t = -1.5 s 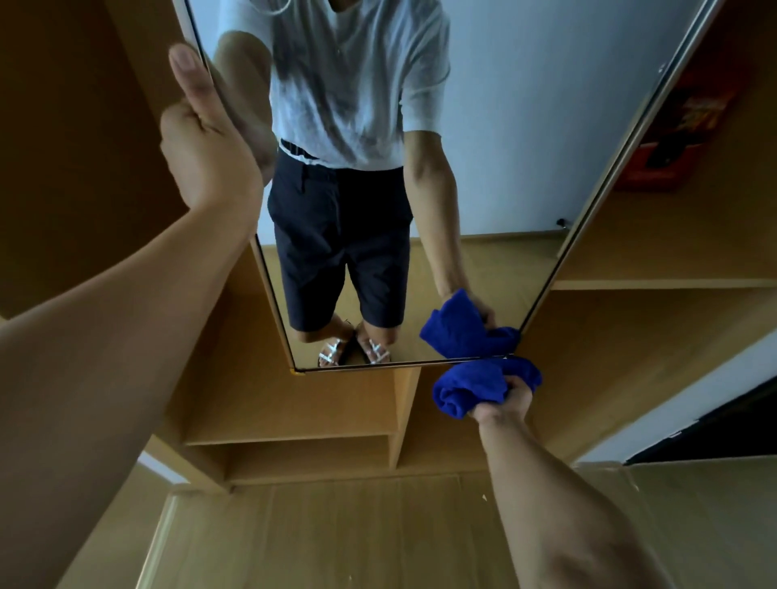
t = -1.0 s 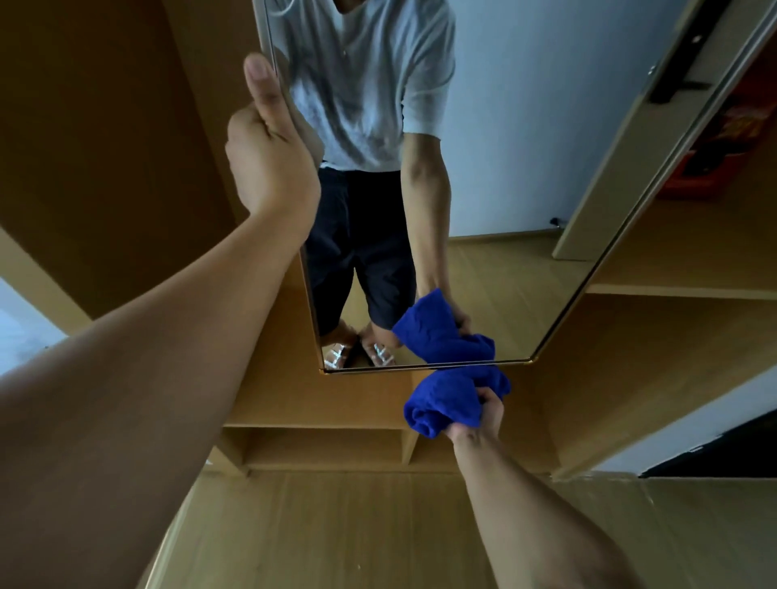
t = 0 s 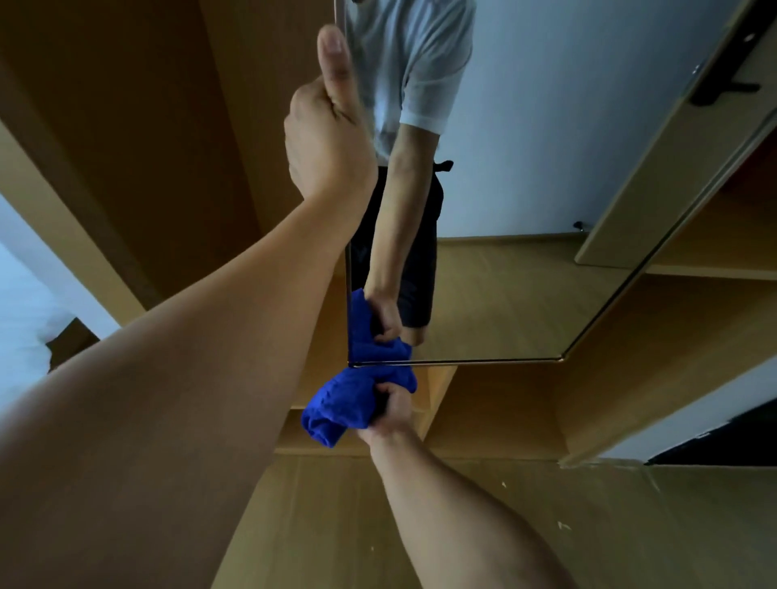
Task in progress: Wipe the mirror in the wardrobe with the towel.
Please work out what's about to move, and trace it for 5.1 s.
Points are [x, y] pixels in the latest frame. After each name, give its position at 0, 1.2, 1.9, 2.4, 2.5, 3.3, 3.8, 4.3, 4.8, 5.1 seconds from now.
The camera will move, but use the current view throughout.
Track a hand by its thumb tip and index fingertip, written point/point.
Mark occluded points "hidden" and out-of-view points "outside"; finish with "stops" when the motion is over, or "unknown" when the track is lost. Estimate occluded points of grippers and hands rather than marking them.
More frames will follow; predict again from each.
blue towel: [352, 398] outside outside outside outside outside hidden hidden hidden hidden
tall framed mirror: [516, 85] outside outside outside outside outside outside hidden hidden hidden
left hand: [323, 40]/[348, 117] [326, 31]/[338, 102] unknown
right hand: [370, 392]/[357, 374] outside outside outside outside unknown

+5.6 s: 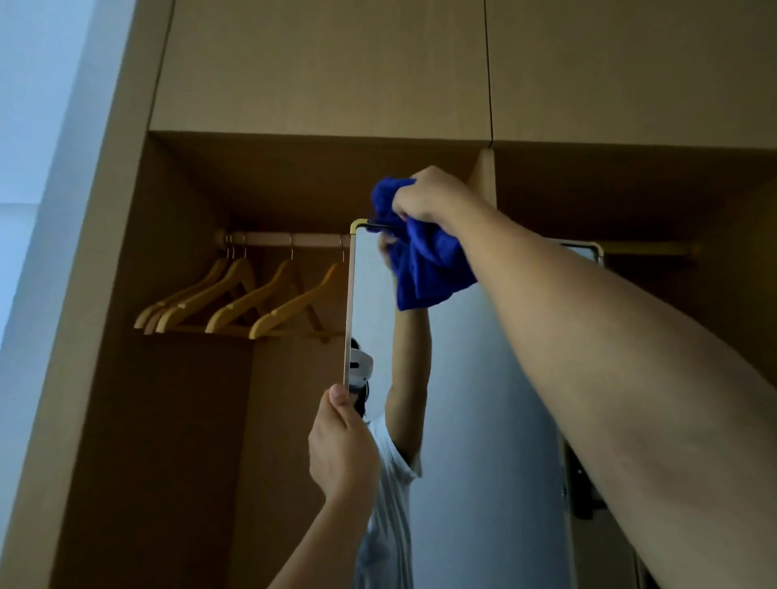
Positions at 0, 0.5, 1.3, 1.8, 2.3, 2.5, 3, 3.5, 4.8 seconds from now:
blue towel: [419, 245] [436, 253] [396, 500] outside outside outside outside outside outside
tall framed mirror: [480, 522] [490, 525] outside [496, 542] [505, 567] outside stops
left hand: [327, 386]/[355, 415] [324, 384]/[349, 411] [307, 505]/[341, 511] [311, 505]/[343, 516] outside outside outside outside outside
right hand: [400, 214]/[399, 214] [419, 224]/[422, 208] [361, 551]/[343, 471] outside outside outside outside outside outside

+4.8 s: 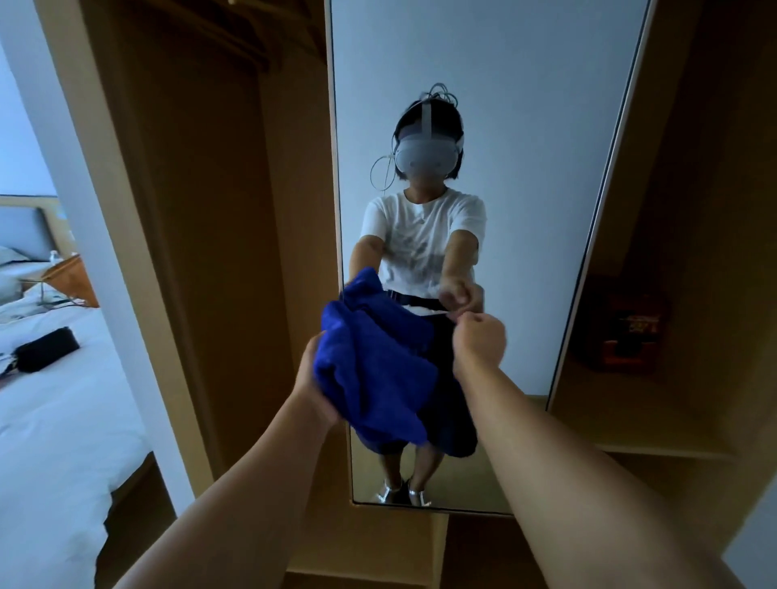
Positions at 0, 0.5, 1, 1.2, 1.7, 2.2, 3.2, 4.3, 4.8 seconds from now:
blue towel: [371, 370] [359, 339] [348, 311] [347, 314] [348, 368] [351, 398] [354, 450] [352, 551] outside
tall framed mirror: [469, 194] [468, 200] [461, 202] [461, 203] [459, 208] [454, 224] [449, 271] [447, 299] [447, 299]
right hand: [469, 317]/[459, 318] [567, 323]/[586, 316] [574, 322]/[574, 326] [558, 323]/[557, 323] [570, 333]/[567, 355] [567, 356]/[560, 371] [557, 398]/[554, 407] [560, 397]/[546, 401] [412, 548]/[413, 552]

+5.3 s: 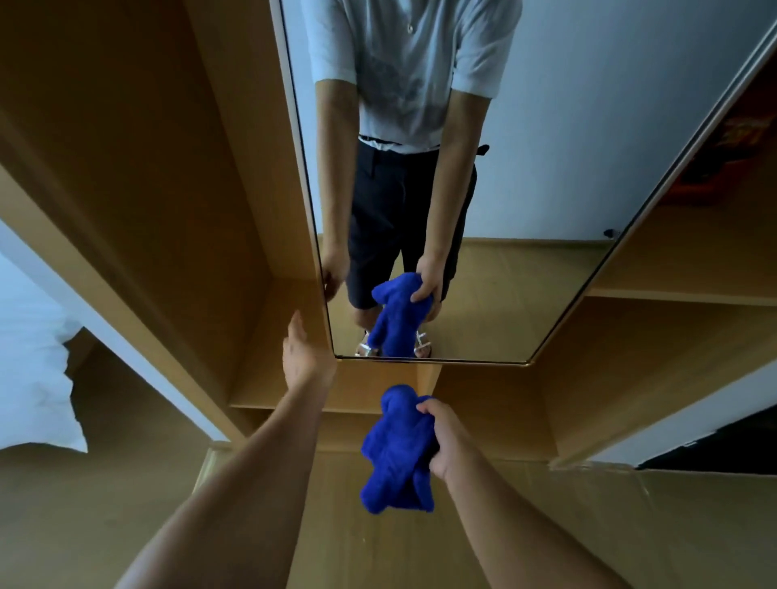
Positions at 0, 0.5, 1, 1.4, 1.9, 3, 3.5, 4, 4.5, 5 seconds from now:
blue towel: [398, 452] [348, 406] [391, 389] [390, 411] [456, 414] [669, 293] [729, 259] outside outside hidden
tall framed mirror: [480, 67] [463, 105] [467, 103] [471, 105] [480, 96] outside outside outside outside outside
left hand: [310, 357]/[292, 311] [319, 321]/[323, 296] [322, 320]/[322, 297] [316, 335]/[316, 315] [313, 345]/[307, 323] [313, 223]/[303, 160] [305, 216]/[285, 166] [312, 103]/[261, 73] unknown
right hand: [409, 411]/[408, 415] [363, 396]/[358, 383] [411, 375]/[415, 371] [418, 399]/[420, 389] [493, 409]/[495, 407] [757, 213]/[705, 225] [725, 174]/[696, 165] outside unknown

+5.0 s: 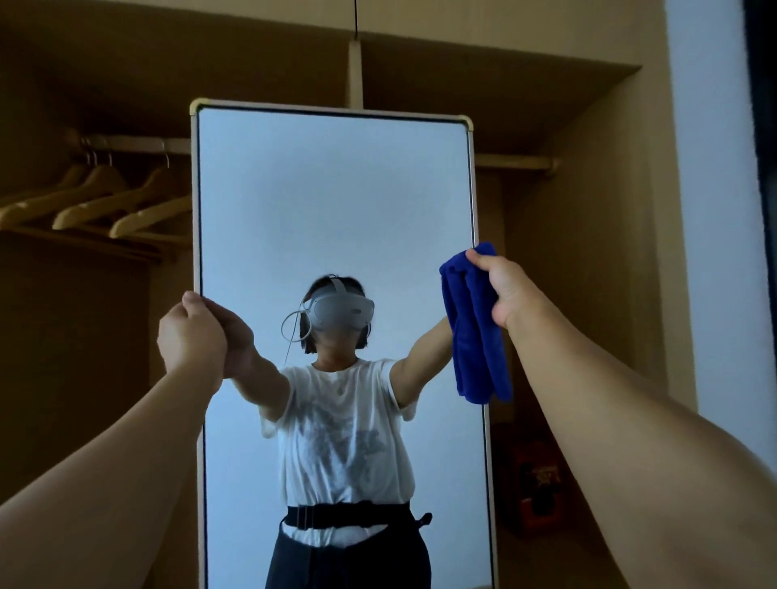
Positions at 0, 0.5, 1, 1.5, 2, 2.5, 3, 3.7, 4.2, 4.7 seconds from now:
blue towel: [477, 323] [474, 278] [469, 225] [454, 159] [452, 130] [411, 141] [329, 114] [294, 131] [274, 183] [280, 189]
tall framed mirror: [344, 431] [341, 405] [343, 381] [346, 372] [346, 363] [348, 364] [348, 353] [341, 355] [355, 377] [351, 381]
left hand: [182, 296]/[194, 308] [180, 220]/[201, 247] [175, 219]/[201, 249] [178, 221]/[207, 253] [175, 214]/[208, 247] [173, 221]/[205, 248] [173, 215]/[212, 246] [163, 212]/[207, 246] [177, 220]/[221, 239] [182, 259]/[214, 275]
right hand: [456, 249]/[456, 266] [454, 202]/[454, 222] [454, 149]/[453, 166] [451, 83]/[461, 103] [359, 88]/[379, 109] [332, 86]/[348, 83] [207, 71]/[253, 92] [174, 86]/[209, 49] [181, 189]/[193, 131] [191, 223]/[201, 153]

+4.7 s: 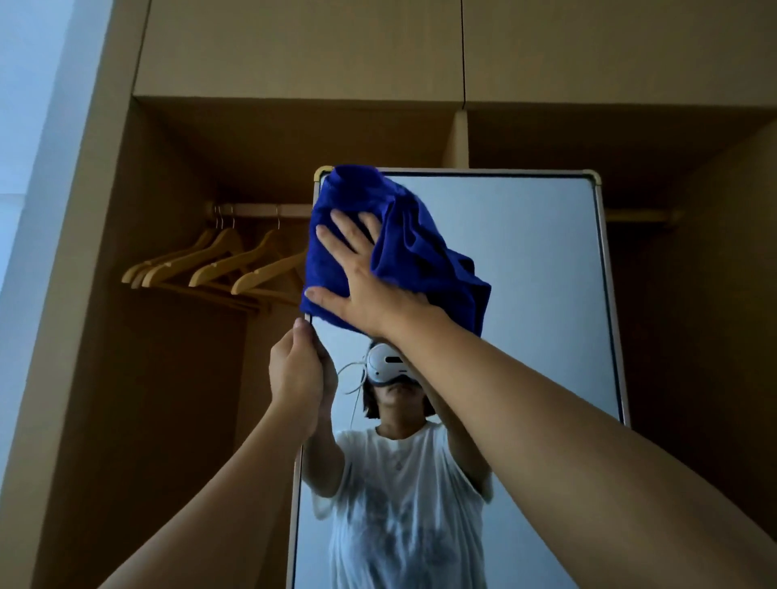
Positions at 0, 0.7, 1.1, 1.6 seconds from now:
blue towel: [393, 253] [478, 256] [479, 266] [526, 281]
tall framed mirror: [461, 468] [448, 457] [444, 453] [445, 464]
left hand: [295, 319]/[324, 336] [300, 315]/[326, 339] [304, 317]/[328, 344] [309, 326]/[324, 356]
right hand: [310, 286]/[323, 220] [410, 259]/[441, 210] [416, 266]/[448, 219] [455, 255]/[495, 221]

